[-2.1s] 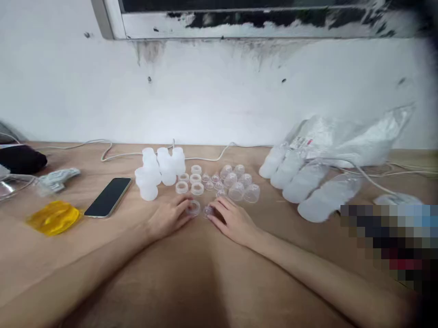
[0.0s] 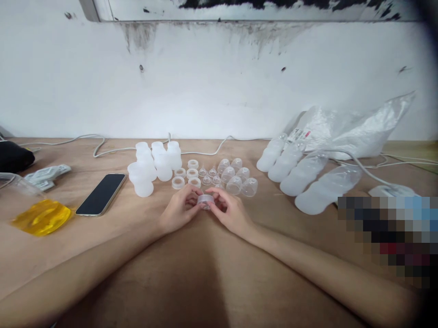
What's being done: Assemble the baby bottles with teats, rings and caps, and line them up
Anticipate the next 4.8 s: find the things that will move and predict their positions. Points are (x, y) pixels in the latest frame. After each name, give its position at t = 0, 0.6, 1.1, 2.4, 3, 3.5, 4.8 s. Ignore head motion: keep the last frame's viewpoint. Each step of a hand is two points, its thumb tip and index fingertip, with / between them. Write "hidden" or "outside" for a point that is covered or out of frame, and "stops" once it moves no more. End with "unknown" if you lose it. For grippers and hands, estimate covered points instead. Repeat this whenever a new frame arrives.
left hand: (206, 205)/(204, 196) (204, 203)/(203, 202) (204, 203)/(203, 196) (202, 204)/(202, 203) (201, 201)/(203, 201) (199, 205)/(203, 199) (150, 183)/(126, 165)
right hand: (210, 202)/(205, 193) (210, 203)/(203, 201) (206, 205)/(202, 195) (208, 202)/(199, 197) (207, 201)/(200, 196) (209, 201)/(200, 195) (202, 209)/(200, 193)

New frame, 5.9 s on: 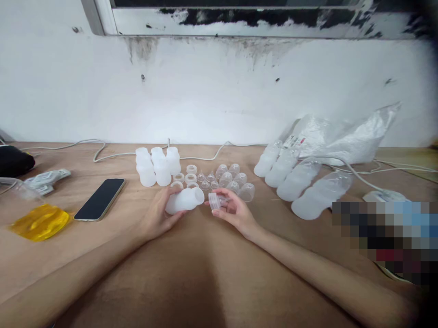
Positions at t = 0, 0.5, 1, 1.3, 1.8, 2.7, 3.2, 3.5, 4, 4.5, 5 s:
frosted baby bottle: (185, 200) (189, 205) (189, 207) (188, 208) (189, 209) (190, 211) (189, 207) (190, 207) (188, 206) (189, 208) (192, 208)
left hand: (183, 209)/(182, 192) (185, 214)/(190, 195) (189, 218)/(194, 196) (188, 218)/(194, 197) (187, 219)/(196, 198) (188, 220)/(197, 199) (188, 218)/(194, 196) (187, 217)/(194, 196) (187, 217)/(191, 195) (188, 220)/(193, 196) (189, 220)/(195, 198)
right hand: (214, 210)/(214, 193) (211, 212)/(212, 195) (209, 216)/(210, 196) (209, 216)/(208, 197) (207, 210)/(212, 204) (210, 206)/(207, 201) (207, 211)/(204, 203) (212, 204)/(211, 218) (209, 210)/(207, 193) (207, 218)/(207, 192) (207, 215)/(209, 201)

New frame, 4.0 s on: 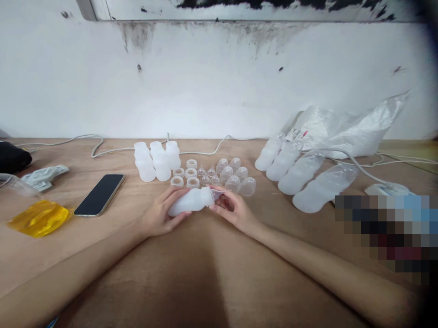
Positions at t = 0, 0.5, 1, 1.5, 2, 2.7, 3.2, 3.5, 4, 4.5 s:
translucent screw ring: (207, 196) (208, 198) (211, 201) (216, 195) (217, 195) (218, 194) (209, 184) (204, 177) (204, 179) (205, 183)
clear silicone teat: (216, 194) (217, 197) (219, 200) (224, 194) (225, 194) (226, 193) (217, 181) (211, 172) (213, 176) (213, 181)
frosted baby bottle: (188, 201) (189, 203) (192, 204) (194, 199) (195, 200) (195, 197) (188, 191) (185, 188) stops
clear dome cap: (248, 186) (248, 186) (248, 186) (248, 186) (248, 186) (248, 186) (248, 186) (247, 186) (245, 181) (226, 179)
left hand: (187, 213)/(191, 190) (188, 215)/(193, 191) (190, 215)/(195, 194) (185, 211)/(187, 189) (190, 217)/(191, 194) (187, 212)/(184, 188) (185, 201)/(179, 187) (181, 199)/(178, 187) (179, 195)/(179, 185) (175, 193)/(177, 187)
right hand: (209, 206)/(208, 188) (207, 213)/(207, 187) (208, 210)/(209, 196) (215, 205)/(213, 185) (215, 200)/(214, 191) (216, 200)/(213, 186) (224, 190)/(225, 173) (243, 185)/(249, 176) (248, 181)/(242, 174) (231, 186)/(224, 169)

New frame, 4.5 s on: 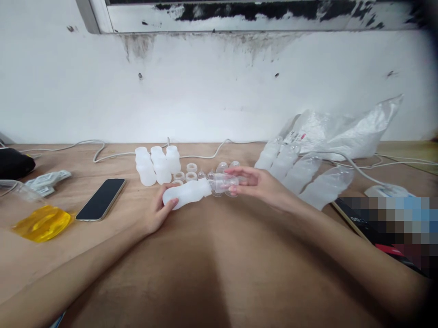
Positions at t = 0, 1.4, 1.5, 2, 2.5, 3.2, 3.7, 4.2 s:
translucent screw ring: (205, 187) (209, 192) (210, 193) (211, 195) (212, 198) (223, 186) (274, 146) (268, 153)
clear silicone teat: (213, 185) (217, 190) (218, 191) (219, 193) (219, 196) (231, 183) (280, 141) (272, 148)
frosted baby bottle: (184, 194) (186, 197) (187, 198) (187, 200) (192, 199) (200, 197) (262, 157) (260, 167)
clear dome cap: (224, 183) (220, 190) (220, 191) (221, 193) (222, 195) (233, 182) (280, 141) (273, 148)
left hand: (176, 197)/(177, 191) (178, 201)/(178, 195) (179, 202)/(177, 195) (180, 207)/(177, 197) unknown
right hand: (230, 189)/(223, 173) (221, 198)/(214, 179) (221, 198)/(214, 180) (221, 202)/(213, 183) (221, 206)/(213, 186) (235, 191)/(226, 169) (272, 145)/(274, 130) (264, 152)/(267, 141)

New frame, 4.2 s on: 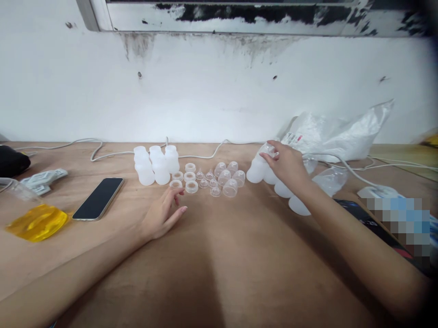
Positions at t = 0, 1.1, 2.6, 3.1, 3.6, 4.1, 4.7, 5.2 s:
translucent screw ring: (192, 187) (192, 187) (192, 187) (192, 187) (191, 187) (189, 184) (201, 196) (198, 192)
clear silicone teat: (215, 190) (215, 190) (215, 190) (215, 190) (215, 188) (202, 202) (203, 199) (200, 194)
left hand: (183, 207)/(186, 192) (191, 228)/(201, 200) (194, 241)/(205, 206) (193, 240)/(204, 206) (193, 194)/(193, 185) (190, 191)/(190, 188) (200, 205)/(201, 187) (199, 201)/(199, 186)
right hand: (262, 153)/(265, 142) (219, 205)/(211, 178) (212, 235)/(202, 206) (212, 235)/(203, 206) (215, 191)/(216, 188) (202, 205)/(197, 202) (201, 205)/(200, 197) (205, 198)/(203, 190)

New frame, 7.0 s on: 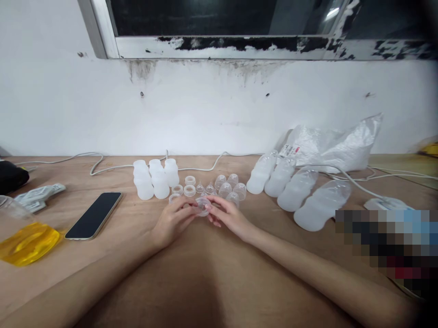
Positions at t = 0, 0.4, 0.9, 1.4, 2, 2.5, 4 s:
clear silicone teat: (202, 210) (203, 216) (203, 217) (203, 215) (203, 216) (204, 211) (214, 209)
frosted baby bottle: (160, 183) (160, 183) (160, 183) (160, 183) (160, 183) (160, 183) (178, 186)
left hand: (195, 215)/(201, 214) (201, 210)/(201, 206) (203, 209)/(199, 209) (200, 210)/(196, 208) (201, 209)/(199, 210) (201, 207)/(197, 207) (183, 194)/(176, 179)
right hand: (207, 205)/(200, 200) (205, 210)/(200, 203) (204, 207)/(200, 206) (202, 211)/(200, 202) (205, 209)/(199, 203) (205, 210)/(199, 200) (207, 217)/(207, 200)

